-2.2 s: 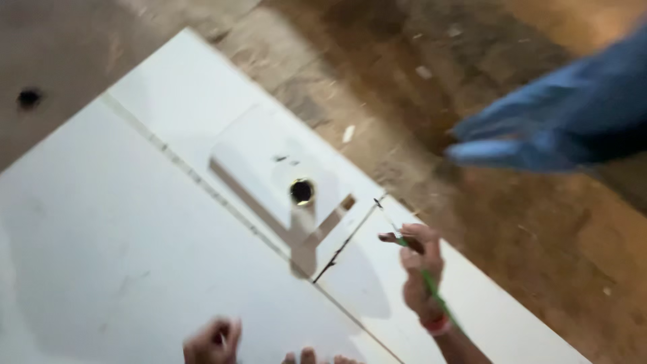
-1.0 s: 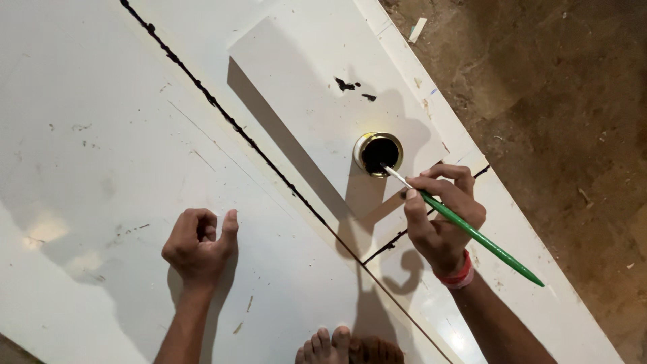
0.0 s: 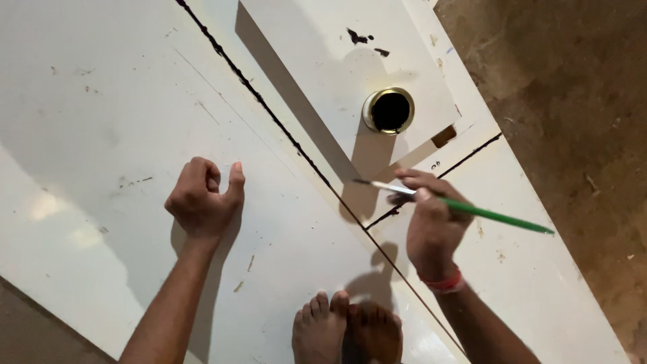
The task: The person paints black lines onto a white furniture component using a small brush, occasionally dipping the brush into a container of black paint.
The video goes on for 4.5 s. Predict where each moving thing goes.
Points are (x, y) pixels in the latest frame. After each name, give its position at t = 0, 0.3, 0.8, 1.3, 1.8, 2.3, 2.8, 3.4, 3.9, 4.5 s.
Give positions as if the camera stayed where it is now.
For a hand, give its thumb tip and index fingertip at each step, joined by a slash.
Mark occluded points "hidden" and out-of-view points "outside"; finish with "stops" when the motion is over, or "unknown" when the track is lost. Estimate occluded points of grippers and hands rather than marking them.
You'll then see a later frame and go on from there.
small green-handled paintbrush: (455, 205) (428, 233) (406, 240) (398, 243) (397, 247) (387, 255) (377, 255) (371, 255) stops
left hand: (235, 166)/(215, 185) (239, 180)/(219, 190) stops
right hand: (428, 189)/(412, 183) (381, 213)/(378, 205) (365, 208)/(364, 204) (356, 208)/(358, 207) (359, 214)/(359, 211) (351, 215)/(351, 212) (337, 222)/(349, 216) (334, 223)/(346, 217) (331, 221)/(343, 215) (334, 223)/(346, 221)

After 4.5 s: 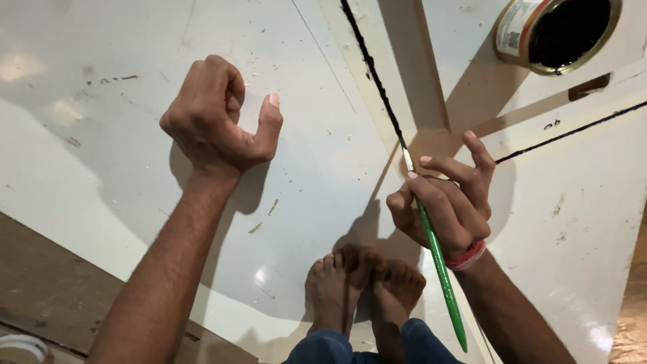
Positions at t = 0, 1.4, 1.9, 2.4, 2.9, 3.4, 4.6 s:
small green-handled paintbrush: (434, 245) (494, 259) (601, 255) (578, 261) (583, 248) (591, 255) (584, 251)
left hand: (267, 94)/(237, 104) (266, 94)/(236, 107) (280, 81)/(247, 90) stops
right hand: (391, 187)/(408, 184) (437, 184)/(433, 180) (490, 183)/(487, 168) (476, 186)/(478, 175) (472, 189)/(473, 171) (477, 191)/(475, 177) (476, 188)/(468, 178)

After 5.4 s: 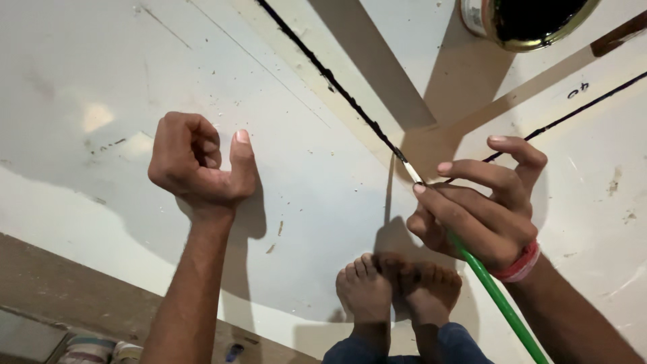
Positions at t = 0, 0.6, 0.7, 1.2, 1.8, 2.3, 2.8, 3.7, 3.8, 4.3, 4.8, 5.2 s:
small green-handled paintbrush: (475, 265) (453, 263) (451, 262) (443, 263) (442, 266) (440, 267) (496, 266) outside outside outside outside (457, 282)
left hand: (238, 129)/(212, 142) (242, 127)/(213, 144) (243, 125)/(214, 144) (244, 126)/(217, 144) (247, 126)/(219, 145) (242, 129)/(218, 146) (230, 114)/(208, 134) (231, 94)/(205, 111) (233, 92)/(206, 109) (229, 90)/(202, 110) (231, 96)/(208, 116) (240, 115)/(216, 135)
right hand: (411, 205)/(421, 197) (395, 199)/(408, 188) (393, 202)/(404, 189) (391, 204)/(403, 183) (391, 202)/(407, 181) (395, 197)/(409, 187) (437, 228)/(448, 205) (585, 27)/outside (582, 29)/outside outside outside (417, 224)/(427, 221)

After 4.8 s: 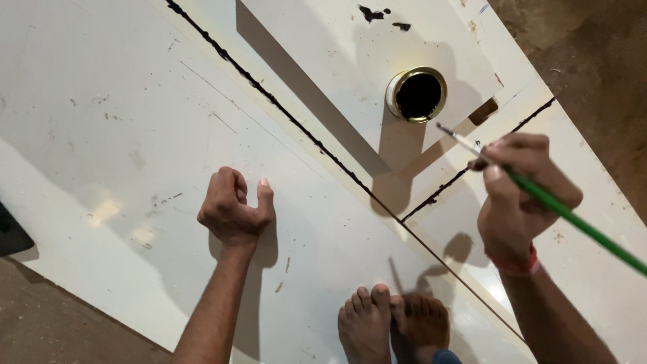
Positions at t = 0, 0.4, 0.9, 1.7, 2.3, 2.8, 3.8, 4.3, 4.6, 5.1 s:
small green-handled paintbrush: (544, 197) (434, 311) (407, 297) (403, 296) (406, 298) (406, 297) (410, 304) (411, 306) (430, 310) (496, 221)
left hand: (260, 182)/(243, 195) (264, 196)/(246, 208) (265, 200)/(247, 210) (265, 200)/(248, 212) (267, 200)/(248, 211) (264, 201)/(247, 211) (262, 198)/(242, 209) (261, 197)/(242, 210) (260, 196)/(241, 210) (255, 197)/(234, 211)
right hand: (503, 160)/(495, 144) (397, 268)/(404, 265) (383, 264)/(388, 261) (378, 256)/(385, 256) (382, 258)/(387, 257) (384, 258)/(388, 257) (387, 260)/(392, 258) (386, 262)/(392, 261) (392, 268)/(395, 262) (443, 179)/(443, 160)

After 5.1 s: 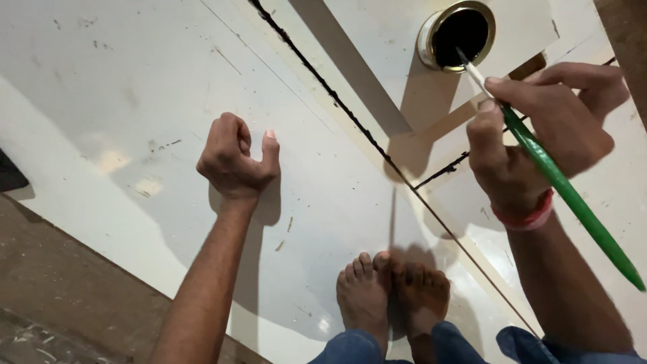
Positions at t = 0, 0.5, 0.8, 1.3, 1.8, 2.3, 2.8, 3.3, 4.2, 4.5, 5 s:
small green-handled paintbrush: (550, 170) (534, 156) (553, 136) (540, 208) (456, 241) (454, 238) (453, 239) (459, 237) (474, 250) (482, 242) (493, 247)
right hand: (490, 116)/(493, 92) (472, 100)/(475, 79) (489, 97)/(490, 79) (489, 176)/(474, 170) (421, 210)/(418, 201) (418, 203)/(415, 196) (421, 203)/(415, 191) (423, 202)/(418, 192) (428, 209)/(426, 197) (432, 205)/(429, 191) (433, 208)/(429, 188)

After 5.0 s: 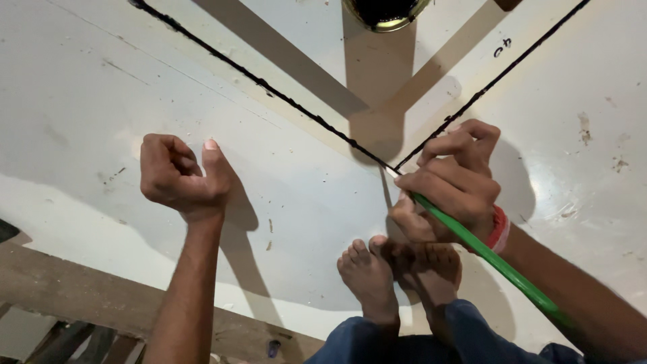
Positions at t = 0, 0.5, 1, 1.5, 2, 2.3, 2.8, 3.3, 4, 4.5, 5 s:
small green-handled paintbrush: (480, 249) (462, 242) (487, 228) (500, 225) (476, 243) (452, 245) (546, 184) (575, 96) (584, 80) (556, 125) (434, 254)
left hand: (207, 143)/(187, 162) (208, 142)/(186, 160) (205, 143)/(185, 161) (205, 139)/(186, 159) (204, 138)/(185, 155) (203, 135)/(181, 154) (205, 126)/(182, 143) (202, 125)/(179, 138) (198, 123)/(174, 140) (196, 121)/(172, 142) (213, 128)/(190, 144)
right hand: (409, 201)/(403, 180) (399, 188)/(388, 175) (409, 190)/(399, 174) (414, 191)/(405, 176) (407, 191)/(400, 179) (398, 188)/(390, 179) (500, 150)/(498, 129) (456, 42)/(457, 11) (465, 29)/(457, 1) (536, 102)/(505, 86) (407, 214)/(403, 212)

